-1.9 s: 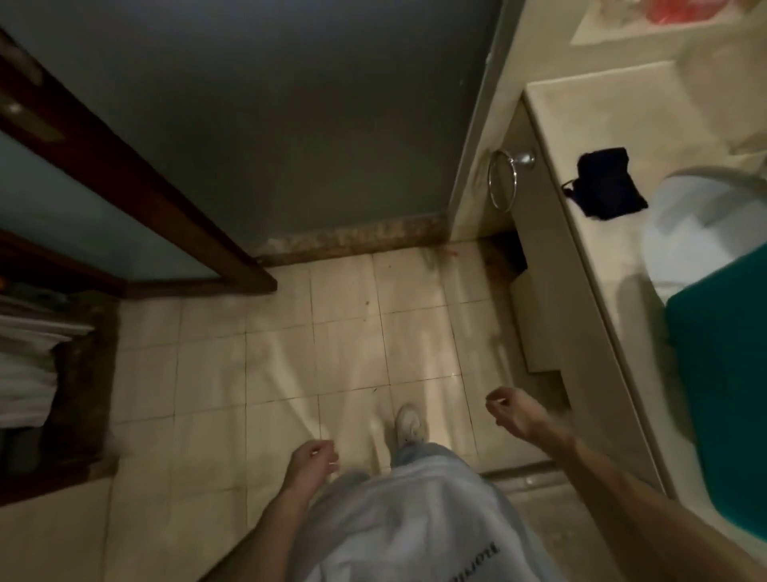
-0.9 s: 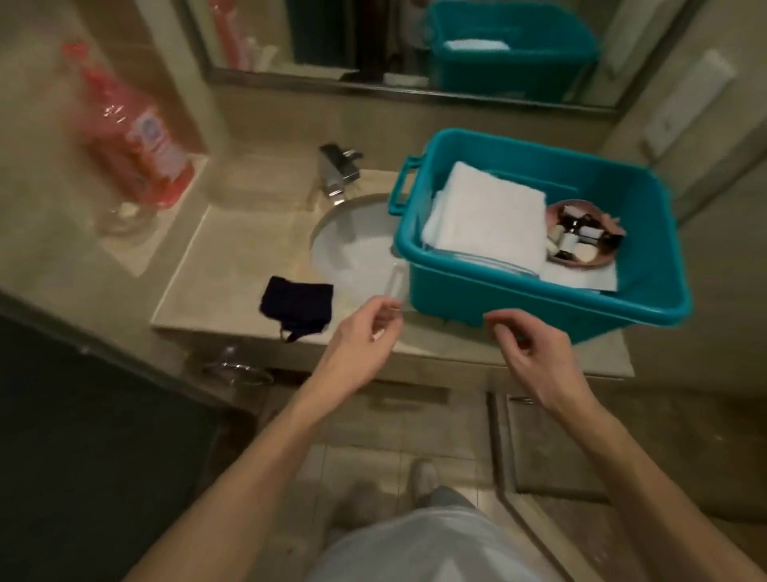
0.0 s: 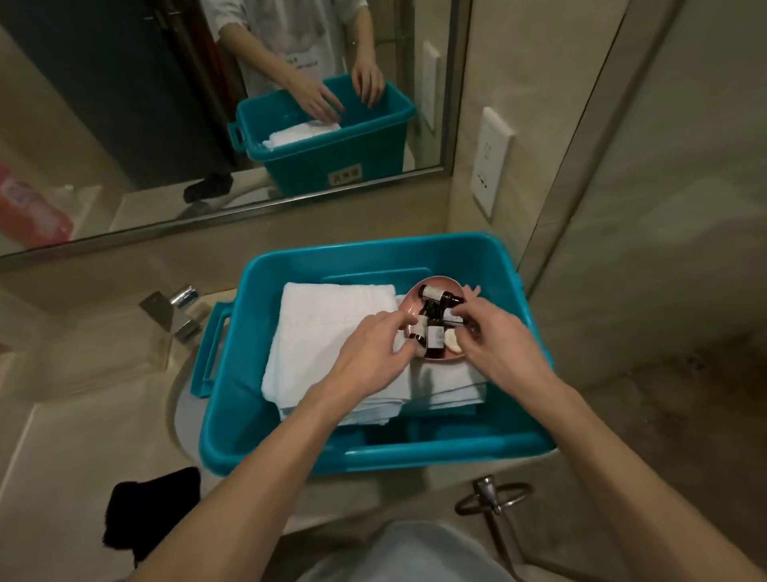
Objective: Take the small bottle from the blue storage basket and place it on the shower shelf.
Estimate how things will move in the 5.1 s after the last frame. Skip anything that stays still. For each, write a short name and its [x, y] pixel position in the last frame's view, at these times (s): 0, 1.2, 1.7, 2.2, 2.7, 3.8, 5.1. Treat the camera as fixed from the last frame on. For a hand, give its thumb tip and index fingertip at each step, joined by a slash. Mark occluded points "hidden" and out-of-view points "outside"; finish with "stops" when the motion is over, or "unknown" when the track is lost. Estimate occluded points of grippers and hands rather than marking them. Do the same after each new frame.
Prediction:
small dark bottle with beige label: hidden [420, 308] [419, 311] [406, 315] [372, 336] hidden hidden
small dark bottle with white label: hidden [439, 316] [436, 325] [432, 332] [422, 366] hidden hidden
left hand: [415, 338]/[415, 323] [423, 312]/[413, 306] [426, 307]/[415, 308] [409, 299]/[399, 302] [384, 310]/[375, 307] unknown
right hand: [457, 333]/[449, 317] [430, 333]/[443, 303] [429, 318]/[439, 308] [419, 318]/[424, 311] [418, 340]/[430, 323] unknown

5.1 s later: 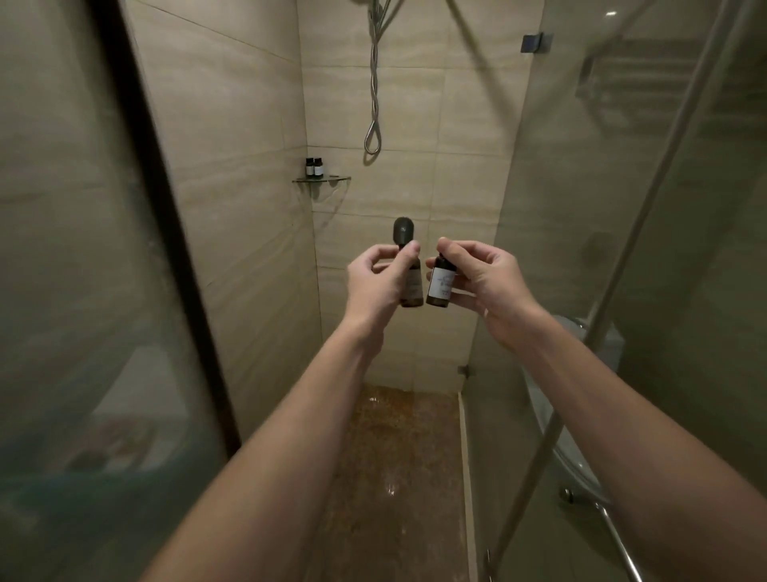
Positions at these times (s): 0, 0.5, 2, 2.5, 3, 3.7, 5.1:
small dark bottle with beige label: [411, 281] [397, 227] [316, 165] [328, 161] [318, 164] [310, 171] [308, 167]
small dark bottle with white label: [441, 280] [435, 220] [342, 168] [348, 165] [340, 165] [321, 169] [315, 170]
left hand: [417, 243]/[413, 257] [402, 202]/[397, 211] [318, 152]/[316, 156] [330, 150]/[329, 153] [319, 153]/[316, 155] [309, 162]/[310, 163] [311, 173]/[300, 161]
right hand: [440, 243]/[438, 250] [429, 193]/[427, 199] [340, 152]/[341, 155] [344, 152]/[346, 155] [335, 155]/[337, 156] [316, 160]/[319, 160] [315, 175]/[318, 175]

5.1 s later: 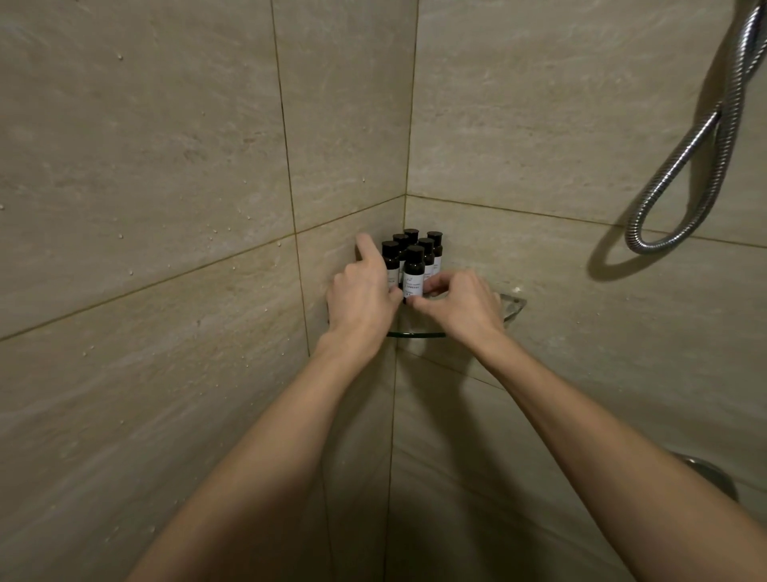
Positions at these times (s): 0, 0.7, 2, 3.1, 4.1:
left hand: [397, 286]/[368, 247] [395, 284]/[370, 250] outside outside unknown
right hand: [408, 292]/[420, 288] [403, 289]/[419, 289] outside outside unknown

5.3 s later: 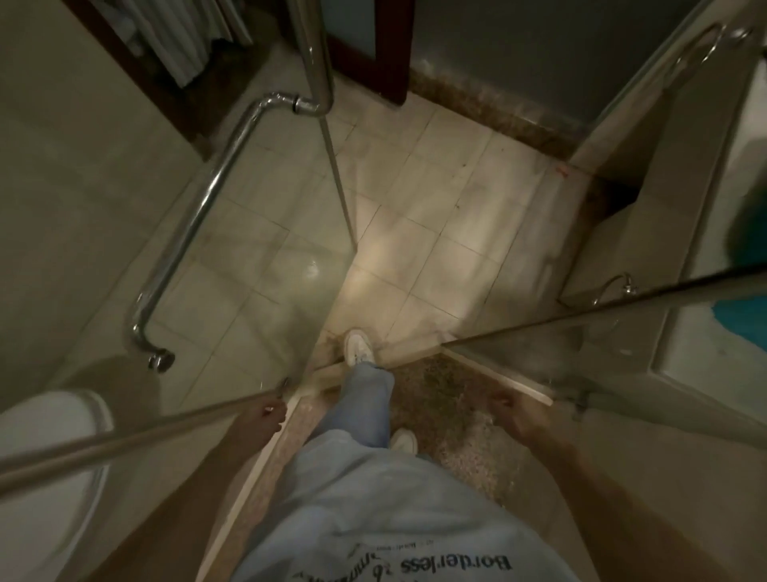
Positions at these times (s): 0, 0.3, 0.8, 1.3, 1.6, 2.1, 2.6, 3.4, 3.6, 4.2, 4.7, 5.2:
left hand: [278, 416]/[281, 419] [331, 307]/[334, 311] [367, 193]/[373, 196] [448, 107]/[449, 111] [532, 5]/[530, 16] [573, 45]/[573, 51] [753, 70]/[758, 81] outside outside outside outside outside
right hand: [486, 401]/[485, 407] [493, 402]/[491, 401] [472, 222]/[470, 228] [588, 112]/[582, 122] [595, 151]/[590, 157] [593, 173]/[589, 175] outside outside outside outside outside outside

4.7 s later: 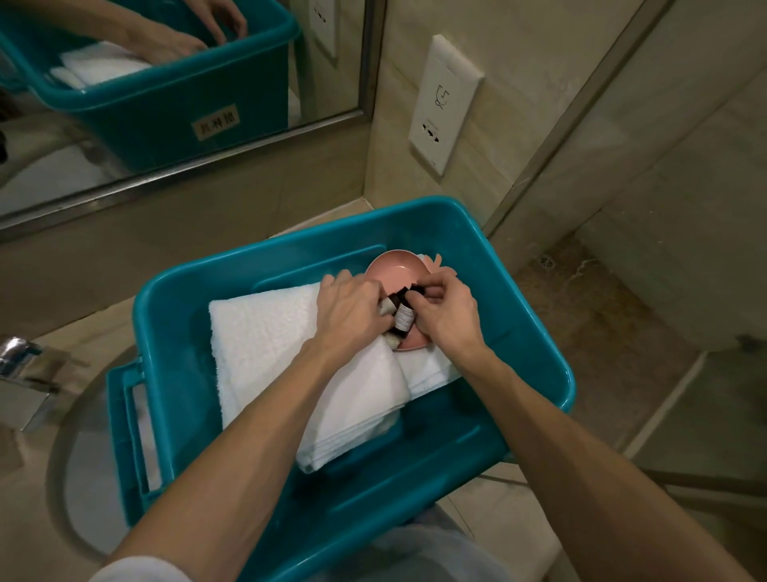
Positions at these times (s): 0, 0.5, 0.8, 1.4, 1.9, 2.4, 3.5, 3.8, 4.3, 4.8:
small dark bottle with beige label: [387, 304] [388, 275] [305, 277] [277, 308] [375, 290] [722, 417] outside outside outside outside
small dark bottle with white label: [405, 314] [408, 300] [330, 320] [324, 322] [433, 301] outside outside outside outside outside
left hand: [385, 310]/[377, 301] [399, 282]/[393, 275] [319, 282]/[304, 269] [295, 299]/[283, 291] [391, 272]/[388, 266] outside outside outside outside outside
right hand: [410, 293]/[419, 284] [417, 282]/[423, 277] [344, 301]/[353, 305] [305, 324]/[333, 316] [444, 285]/[445, 281] outside outside outside outside outside

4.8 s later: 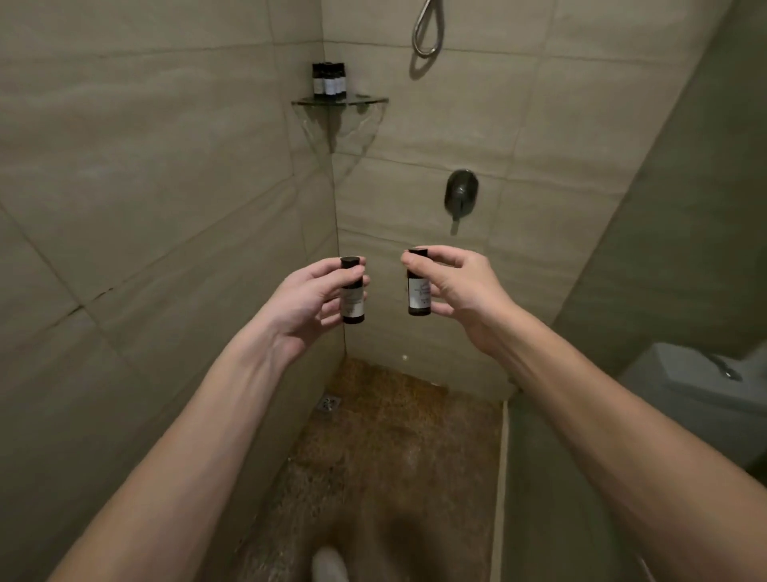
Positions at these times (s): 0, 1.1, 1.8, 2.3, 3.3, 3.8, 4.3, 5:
small dark bottle with beige label: [351, 290] [315, 93] [315, 81] stops
small dark bottle with white label: [418, 284] [354, 93] [334, 83] [329, 81] stops
left hand: [367, 271]/[368, 263] [324, 80]/[321, 83] [319, 69]/[317, 66] [320, 83]/[310, 69] [316, 88]/[302, 75] [315, 89]/[302, 76] [315, 89]/[301, 78] [307, 136]/[303, 122]
right hand: [404, 255]/[407, 253] [344, 73]/[351, 79] [325, 66]/[332, 69] [321, 69]/[329, 69] [320, 91]/[331, 93] [320, 92]/[332, 94] [321, 90]/[333, 93] [354, 124]/[359, 113]

